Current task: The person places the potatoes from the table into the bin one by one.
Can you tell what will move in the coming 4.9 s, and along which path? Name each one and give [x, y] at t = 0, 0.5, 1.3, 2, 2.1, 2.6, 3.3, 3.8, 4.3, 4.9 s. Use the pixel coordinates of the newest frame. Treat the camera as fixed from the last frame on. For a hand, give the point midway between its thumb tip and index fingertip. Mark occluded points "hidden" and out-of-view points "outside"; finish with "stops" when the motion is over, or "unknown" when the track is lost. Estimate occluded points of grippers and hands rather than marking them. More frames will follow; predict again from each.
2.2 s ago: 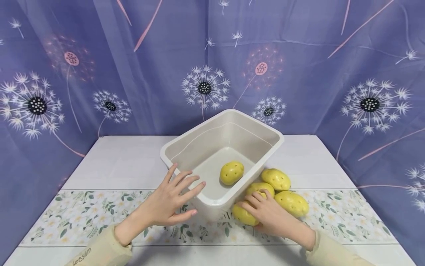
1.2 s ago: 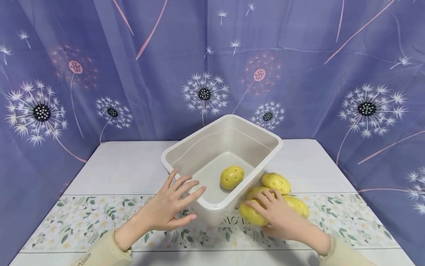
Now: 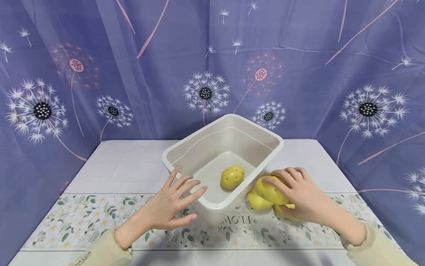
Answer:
yellow potato: [274, 190] [277, 182] [280, 167] [275, 153] [274, 152] [268, 144] [260, 135] [252, 132] [246, 131] [241, 130]
right hand: [273, 194] [277, 187] [281, 172] [276, 157] [275, 156] [269, 148] [262, 137] [253, 135] [247, 134] [243, 133]

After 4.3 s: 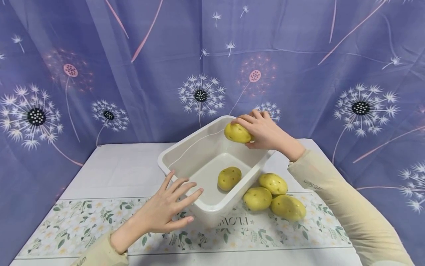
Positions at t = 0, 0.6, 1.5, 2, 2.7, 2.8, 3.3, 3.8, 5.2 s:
yellow potato: [239, 132] [234, 131] [236, 130] [232, 128] [215, 160] stops
right hand: [242, 135] [238, 134] [239, 132] [234, 128] [238, 128] [238, 128] [242, 131] [251, 136] [266, 164]

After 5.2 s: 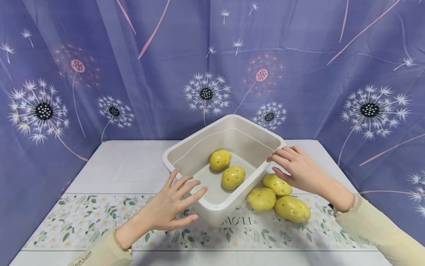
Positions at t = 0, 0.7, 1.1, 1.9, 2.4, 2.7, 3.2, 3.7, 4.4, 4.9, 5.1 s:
right hand: [272, 165] [278, 180] [281, 192] [284, 204] [284, 206] [286, 206] [285, 209] [286, 212] stops

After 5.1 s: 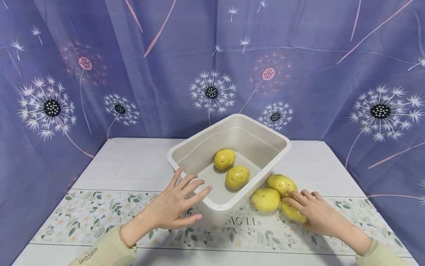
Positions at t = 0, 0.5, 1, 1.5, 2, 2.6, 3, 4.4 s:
yellow potato: [296, 211] [298, 209] [300, 206] [299, 200] [298, 195] [298, 189] [298, 183] [291, 157]
right hand: [294, 212] [296, 211] [299, 207] [300, 202] [297, 197] [296, 192] [297, 186] [290, 160]

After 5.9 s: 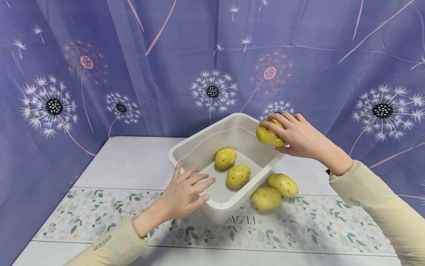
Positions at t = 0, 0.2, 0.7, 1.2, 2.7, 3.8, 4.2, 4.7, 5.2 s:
yellow potato: [273, 133] [270, 130] [262, 125] [254, 122] [253, 171] stops
right hand: [271, 138] [268, 134] [261, 128] [253, 124] [247, 124] [254, 129] [259, 130] [267, 134] [270, 140]

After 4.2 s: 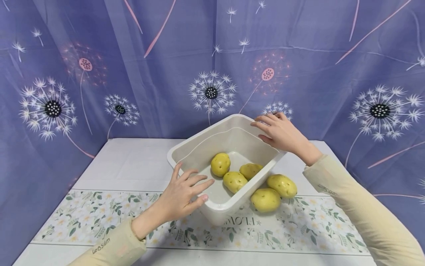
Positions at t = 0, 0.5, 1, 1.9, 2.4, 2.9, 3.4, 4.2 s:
right hand: [257, 131] [265, 135] [268, 141] [276, 154] [280, 161] [285, 170] [289, 175] [291, 182]

